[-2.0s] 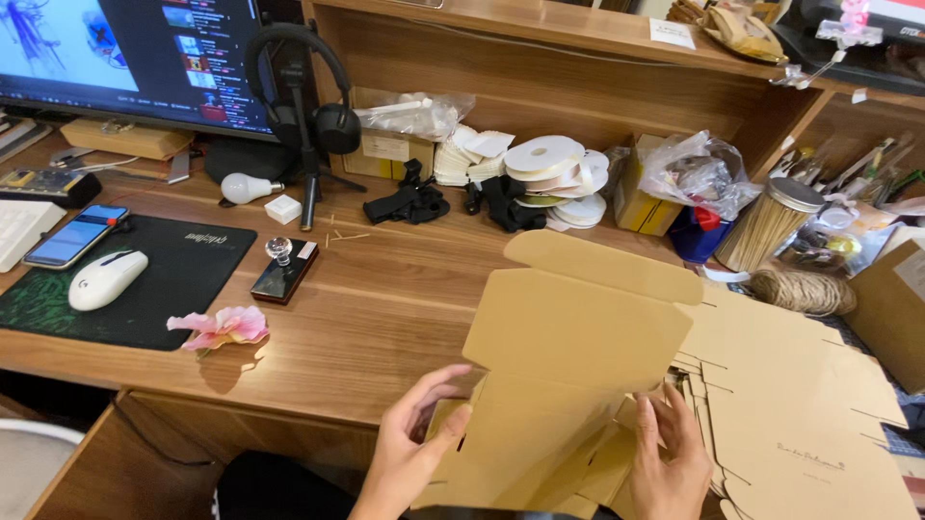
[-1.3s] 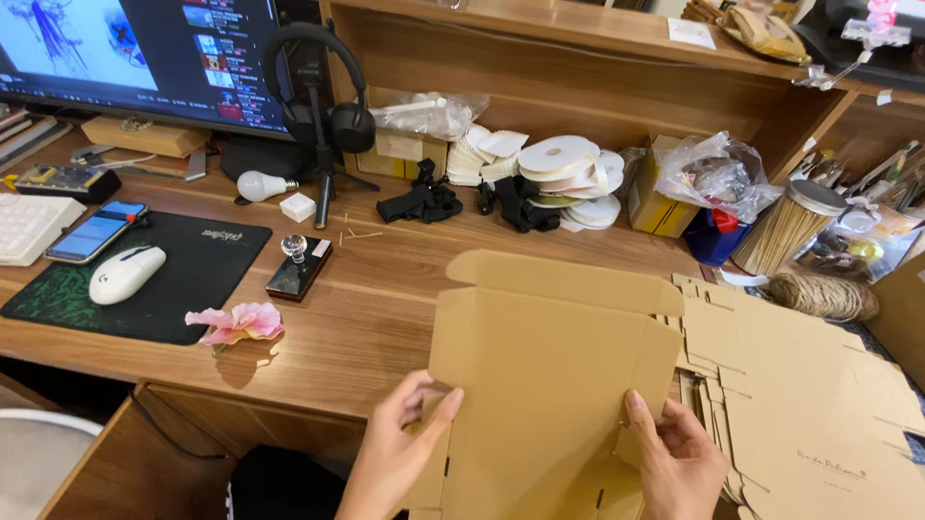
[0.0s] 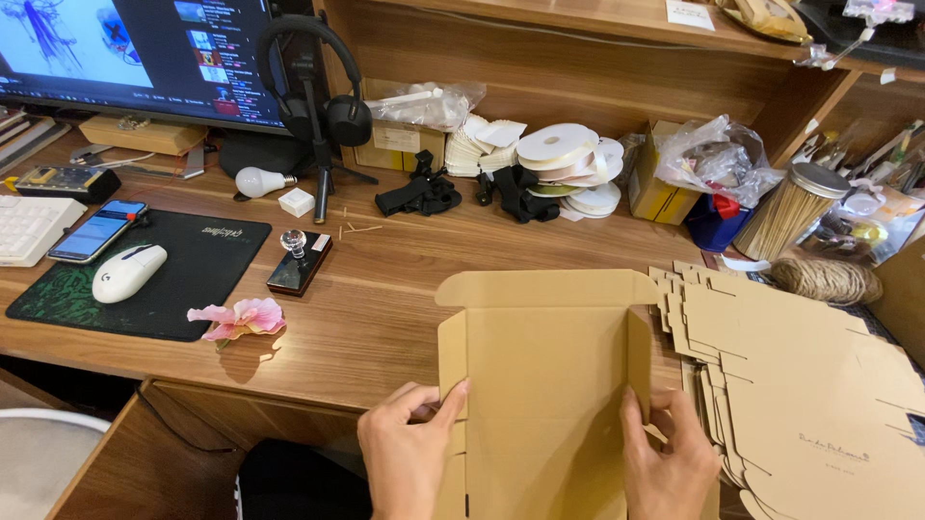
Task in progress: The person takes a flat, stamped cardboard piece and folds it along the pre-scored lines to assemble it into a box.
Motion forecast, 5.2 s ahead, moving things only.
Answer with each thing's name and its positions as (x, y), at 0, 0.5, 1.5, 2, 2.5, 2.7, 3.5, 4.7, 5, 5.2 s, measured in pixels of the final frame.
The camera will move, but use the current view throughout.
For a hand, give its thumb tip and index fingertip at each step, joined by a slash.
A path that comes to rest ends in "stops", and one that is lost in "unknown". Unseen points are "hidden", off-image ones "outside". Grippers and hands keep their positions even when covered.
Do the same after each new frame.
brown cardboard box blank: (546, 448) (546, 444) (533, 453) (531, 454) (543, 443) (550, 442) (532, 460) (531, 472) (534, 463) (534, 457)
left hand: (467, 393)/(443, 425) (479, 394)/(468, 378) (462, 393)/(458, 381) (454, 383)/(448, 354) (491, 338)/(491, 321) (514, 364)/(485, 319) (463, 354)/(460, 337) (459, 354)/(456, 340) (460, 357)/(457, 334) (461, 358)/(434, 324)
right hand: (630, 403)/(639, 421) (627, 401)/(634, 422) (643, 399)/(653, 378) (638, 403)/(667, 367) (648, 374)/(652, 379) (650, 377)/(651, 373) (639, 387)/(668, 354) (627, 388)/(665, 355) (626, 391)/(651, 356) (623, 388)/(646, 355)

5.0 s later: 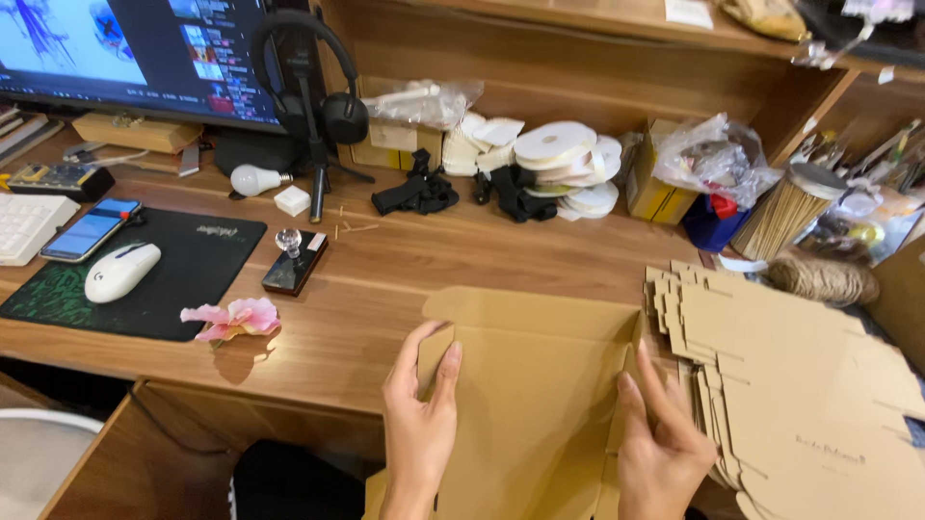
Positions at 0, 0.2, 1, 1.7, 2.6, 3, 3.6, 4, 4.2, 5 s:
brown cardboard box blank: (528, 459) (527, 453) (530, 459) (519, 483) (519, 350) (522, 347) (530, 352) (534, 351) (527, 351) (509, 339)
left hand: (454, 353)/(451, 330) (454, 354)/(428, 320) (439, 380)/(459, 324) (442, 358)/(444, 357) (376, 364)/(356, 343) (380, 366)/(361, 343) (387, 375)/(396, 347) (384, 378)/(387, 335) (390, 363)/(368, 329) (413, 364)/(386, 340)
right hand: (620, 387)/(645, 351) (617, 384)/(641, 351) (620, 387)/(649, 349) (607, 398)/(645, 344) (622, 411)/(631, 406) (626, 406)/(635, 401) (629, 405)/(633, 396) (630, 406)/(637, 393) (634, 409)/(643, 394) (610, 401)/(617, 382)

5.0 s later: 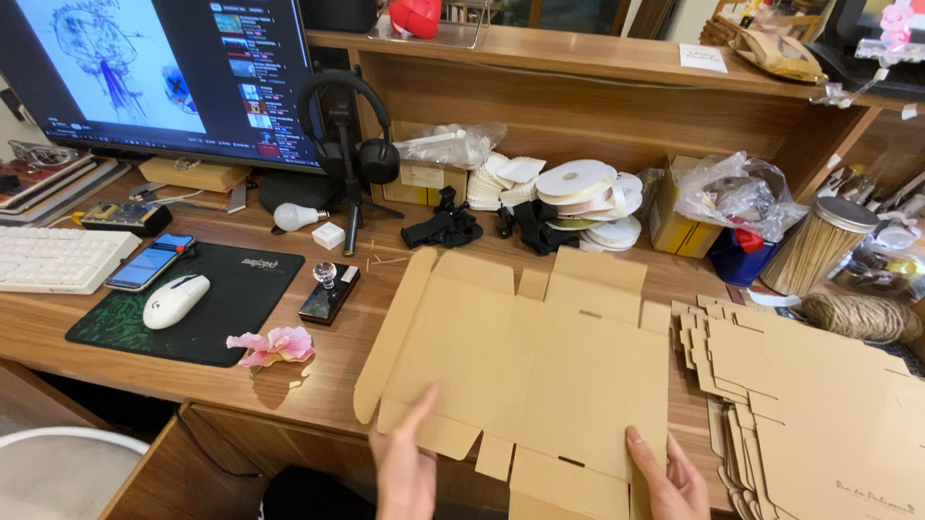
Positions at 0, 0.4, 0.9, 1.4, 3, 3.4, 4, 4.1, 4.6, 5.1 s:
brown cardboard box blank: (529, 373) (531, 373) (567, 380) (524, 361) (573, 365) (575, 361) (584, 367) (586, 364) (589, 366) (566, 376)
left hand: (437, 394)/(412, 371) (457, 396)/(437, 377) (479, 433)/(484, 368) (476, 406)/(459, 382) (524, 461)/(516, 369) (488, 465)/(531, 383) (500, 471)/(541, 389) (518, 466)/(532, 375) (530, 473)/(522, 365) (536, 425)/(507, 361)
right hand: (631, 438)/(639, 419) (630, 441)/(635, 421) (616, 431)/(624, 417) (613, 427)/(619, 408) (598, 428)/(605, 389) (637, 404)/(576, 388) (645, 420)/(628, 404) (640, 421)/(649, 389) (629, 417)/(645, 388) (609, 424)/(616, 413)

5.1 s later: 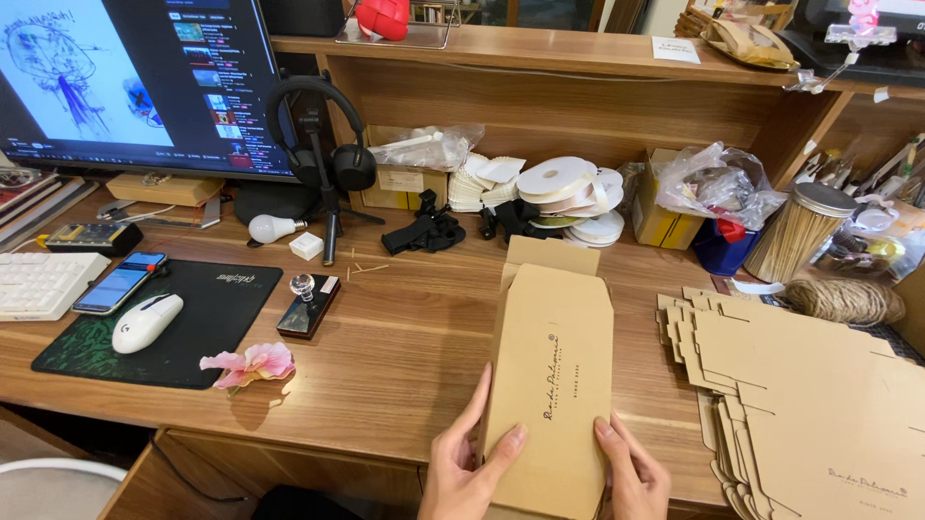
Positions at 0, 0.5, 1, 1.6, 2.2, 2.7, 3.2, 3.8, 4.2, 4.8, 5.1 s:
brown cardboard box blank: (554, 383) (571, 392) (569, 404) (555, 397) (482, 355) (495, 358) (516, 347) (532, 336) (530, 336) (524, 335) (521, 337)
left hand: (524, 438)/(492, 371) (529, 455)/(506, 383) (541, 460)/(514, 384) (529, 485)/(505, 383) (412, 402)/(416, 420) (429, 404)/(432, 394) (479, 427)/(475, 408) (489, 418)/(478, 398) (488, 420)/(481, 407) (464, 412)/(463, 399) (463, 414)/(452, 388)
right hand: (600, 430)/(607, 417) (622, 425)/(616, 421) (620, 422)/(605, 433) (617, 418)/(615, 391) (603, 460)/(628, 389) (618, 445)/(626, 432) (621, 445)/(644, 406) (582, 447)/(623, 401) (577, 448)/(611, 408) (565, 503)/(603, 411) (564, 482)/(607, 408)

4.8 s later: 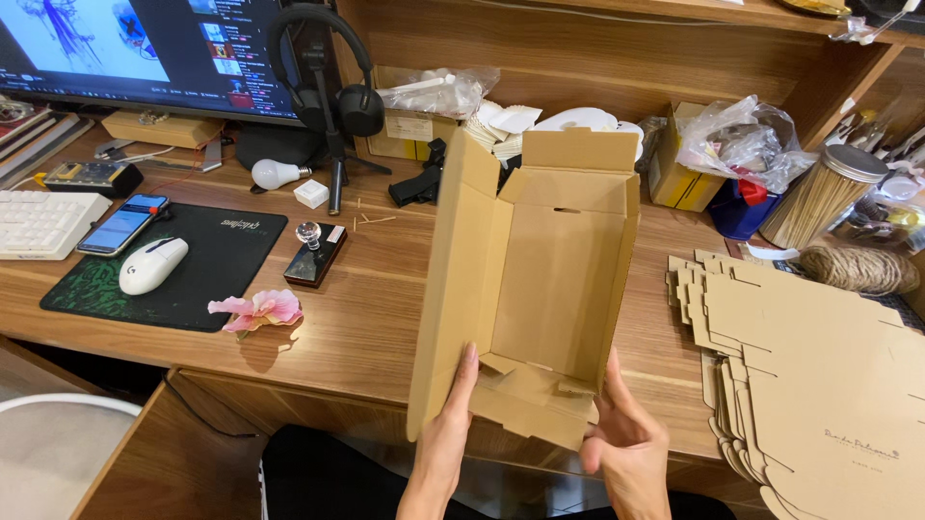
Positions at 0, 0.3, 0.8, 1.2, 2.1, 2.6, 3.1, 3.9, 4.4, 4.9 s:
brown cardboard box blank: (535, 289) (532, 290) (581, 284) (581, 282) (563, 286) (556, 293) (552, 314) (507, 315) (518, 322) (525, 323)
left hand: (473, 360)/(470, 349) (472, 363)/(460, 338) (504, 384)/(511, 341) (516, 382)/(528, 367) (492, 386)/(463, 423) (518, 379)/(515, 368) (505, 390)/(464, 363) (491, 385)/(458, 362) (512, 387)/(501, 370) (506, 387)/(495, 371)
right hand: (567, 450)/(609, 366) (567, 430)/(614, 363) (595, 385)/(621, 367) (590, 380)/(622, 396) (580, 387)/(592, 353) (566, 404)/(580, 372) (539, 394)/(546, 391) (518, 407)/(531, 391) (536, 406)/(543, 385) (530, 406)/(525, 394)

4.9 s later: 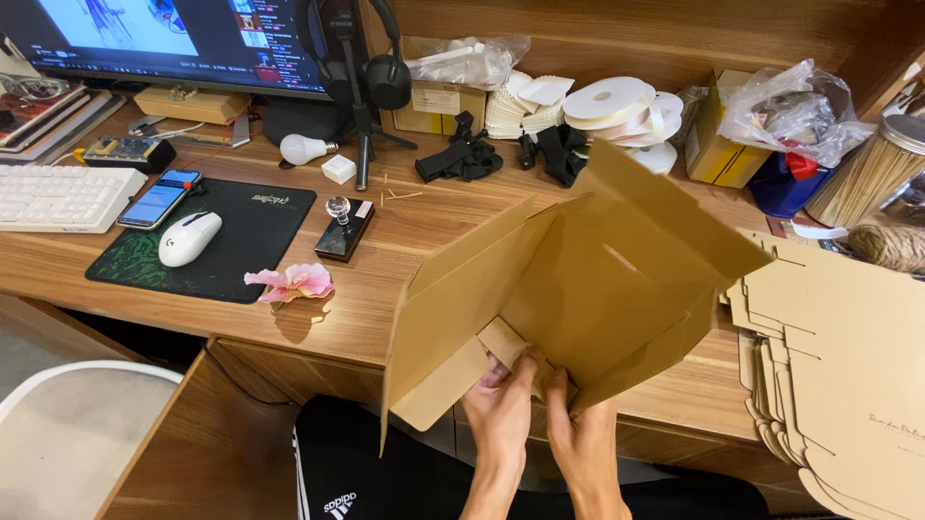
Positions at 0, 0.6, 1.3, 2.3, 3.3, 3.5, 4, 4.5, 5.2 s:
brown cardboard box blank: (556, 296) (551, 307) (565, 264) (578, 261) (583, 264) (572, 272) (590, 290) (609, 354) (610, 346)
left hand: (535, 360)/(525, 344) (537, 365)/(512, 340) (518, 346)/(506, 326) (502, 353)/(492, 331) (606, 392)/(492, 321) (592, 388)/(496, 323) (539, 385)/(505, 312) (459, 322)/(504, 304) (565, 386)/(528, 310)
right hand: (561, 378)/(556, 366) (551, 377)/(552, 370) (570, 362)/(579, 356) (579, 362)/(574, 362) (585, 364)/(607, 370) (575, 366)/(590, 374) (722, 375)/(664, 372) (656, 468)/(630, 442) (649, 384)/(652, 388)

